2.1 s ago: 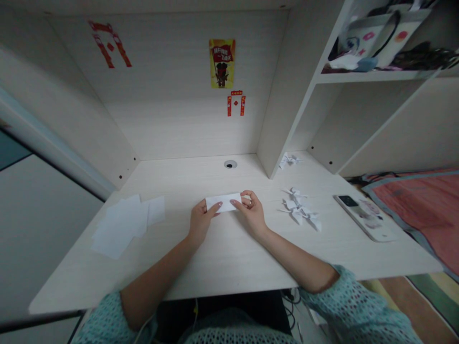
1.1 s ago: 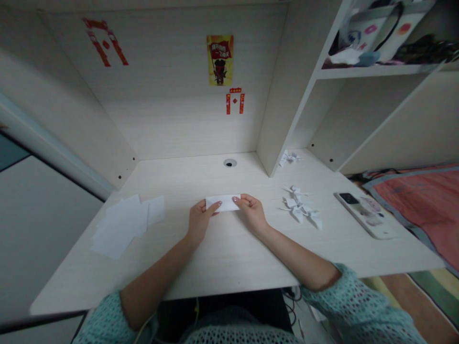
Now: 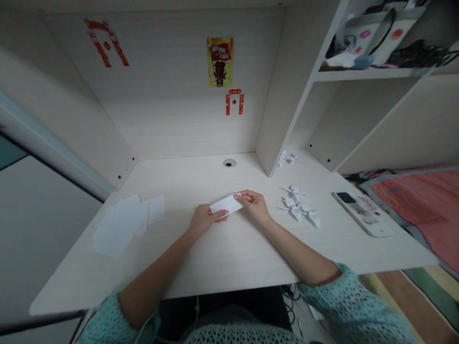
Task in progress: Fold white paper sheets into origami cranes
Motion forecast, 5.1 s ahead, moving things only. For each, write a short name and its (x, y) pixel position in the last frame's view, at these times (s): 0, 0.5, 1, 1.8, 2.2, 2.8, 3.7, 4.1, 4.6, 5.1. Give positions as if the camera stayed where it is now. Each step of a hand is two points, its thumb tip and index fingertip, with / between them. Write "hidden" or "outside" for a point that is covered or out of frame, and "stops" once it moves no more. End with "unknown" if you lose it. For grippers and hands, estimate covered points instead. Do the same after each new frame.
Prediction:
left hand: (228, 212)/(226, 212) (225, 207)/(225, 207) (227, 207)/(226, 208) (224, 207)/(223, 206) (222, 206)/(221, 205) (223, 204)/(223, 208) (212, 196)/(212, 203) (209, 195)/(212, 196) (207, 194)/(209, 197) (206, 193)/(210, 192)
right hand: (236, 196)/(236, 197) (227, 207)/(230, 211) (231, 205)/(234, 210) (240, 193)/(235, 201) (230, 209)/(234, 214) (225, 210)/(227, 216) (221, 214)/(224, 218) (221, 214)/(224, 218) (221, 213)/(224, 216) (226, 208)/(227, 213)

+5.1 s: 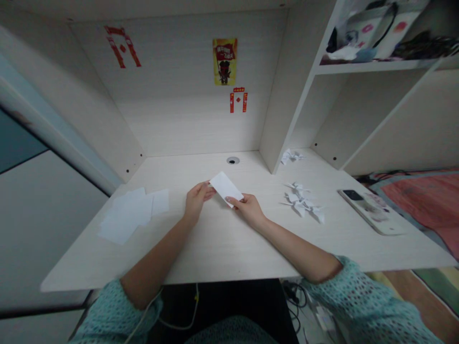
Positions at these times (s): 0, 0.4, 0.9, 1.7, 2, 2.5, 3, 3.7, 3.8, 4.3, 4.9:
white paper sheet: (226, 188) (222, 191) (226, 194) (228, 194) (228, 193) (230, 196) (229, 191) (224, 183) (226, 185) (227, 189) (228, 198)
left hand: (209, 184)/(212, 185) (220, 192)/(218, 199) (221, 195)/(221, 194) (226, 199)/(228, 196) (225, 199)/(228, 197) (221, 194)/(225, 194) (221, 195)/(222, 199) (211, 190)/(214, 191) (213, 191)/(217, 192) (224, 194)/(219, 181) (225, 196)/(223, 187)
right hand: (228, 199)/(229, 205) (231, 194)/(228, 197) (231, 198)/(230, 198) (228, 201)/(232, 191) (228, 202)/(231, 191) (239, 191)/(235, 189) (242, 188)/(243, 177) (236, 194)/(231, 190) (237, 191)/(235, 193) (238, 190)/(242, 183) (235, 194)/(235, 183)

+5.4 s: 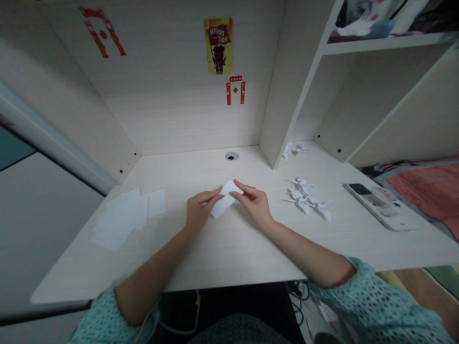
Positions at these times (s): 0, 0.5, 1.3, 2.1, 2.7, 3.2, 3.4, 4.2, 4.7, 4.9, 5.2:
white paper sheet: (226, 198) (226, 198) (223, 195) (226, 189) (225, 192) (225, 194) (224, 188) (223, 189) (224, 190) (222, 190) (228, 184)
left hand: (221, 197)/(222, 189) (222, 196)/(221, 188) (220, 193)/(211, 180) (225, 198)/(224, 203) (224, 200)/(222, 205) (221, 193)/(219, 194) (222, 195)/(219, 189) (212, 188)/(214, 189) (207, 187)/(206, 193) (206, 187)/(205, 193) (214, 190)/(215, 194)
right hand: (233, 194)/(234, 182) (233, 193)/(235, 179) (227, 199)/(229, 206) (230, 195)/(233, 204) (246, 180)/(244, 180) (229, 205)/(232, 206) (228, 200)/(229, 204) (224, 202)/(224, 204) (225, 202)/(227, 205) (225, 202)/(227, 206) (234, 192)/(237, 198)

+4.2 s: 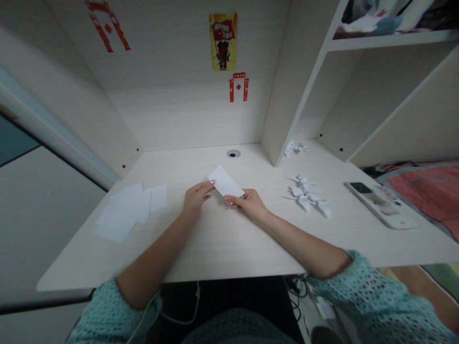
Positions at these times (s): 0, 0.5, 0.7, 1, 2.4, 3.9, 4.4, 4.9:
left hand: (214, 183)/(216, 184) (209, 182)/(209, 188) (208, 182)/(207, 188) (217, 185)/(217, 189) (220, 187)/(223, 192) (225, 191)/(221, 181) (224, 191)/(224, 189) (218, 189)/(219, 190)
right hand: (226, 197)/(226, 200) (227, 197)/(229, 200) (226, 197)/(229, 201) (236, 187)/(238, 193) (238, 184)/(235, 195) (231, 194)/(231, 195) (240, 183)/(239, 184) (244, 180)/(244, 179)

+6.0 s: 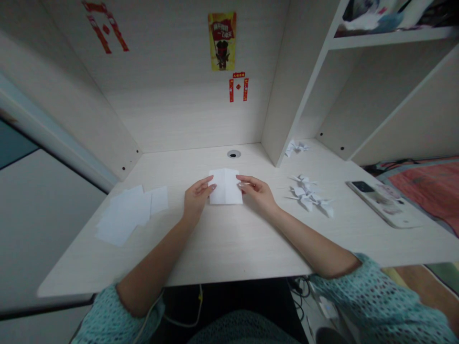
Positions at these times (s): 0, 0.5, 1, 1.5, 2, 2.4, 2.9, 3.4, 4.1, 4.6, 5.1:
white paper sheet: (225, 187) (227, 187) (233, 185) (225, 179) (227, 181) (223, 190) (224, 186) (224, 190) (224, 191) (228, 191) (233, 195)
left hand: (216, 186)/(212, 177) (218, 187)/(213, 178) (225, 194)/(218, 179) (220, 188)/(214, 179) (220, 189)/(218, 184) (218, 188)/(212, 180) (218, 187)/(212, 175) (220, 188)/(215, 179) (222, 188)/(217, 178) unknown
right hand: (241, 185)/(237, 178) (239, 186)/(238, 177) (246, 180)/(246, 177) (234, 194)/(235, 182) (234, 191)/(233, 186) (239, 187)/(237, 189) (244, 183)/(238, 183) (240, 187)/(235, 184) (233, 195)/(231, 187) (232, 198)/(231, 185) (231, 200)/(231, 185)

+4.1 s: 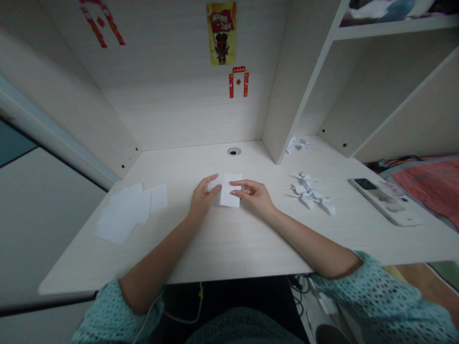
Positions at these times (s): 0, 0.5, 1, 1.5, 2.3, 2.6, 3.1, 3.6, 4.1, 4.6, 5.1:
white paper sheet: (224, 189) (229, 189) (233, 193) (232, 194) (231, 192) (229, 194) (228, 192) (223, 194) (224, 200) (222, 198) (224, 196)
right hand: (233, 193)/(231, 185) (232, 196)/(231, 183) (231, 198)/(231, 183) (229, 198)/(231, 182) (230, 199)/(229, 180) (231, 197)/(230, 182) (235, 193)/(236, 175) (228, 207)/(226, 191) (227, 208)/(222, 188) (228, 202)/(226, 196) (232, 193)/(231, 191)

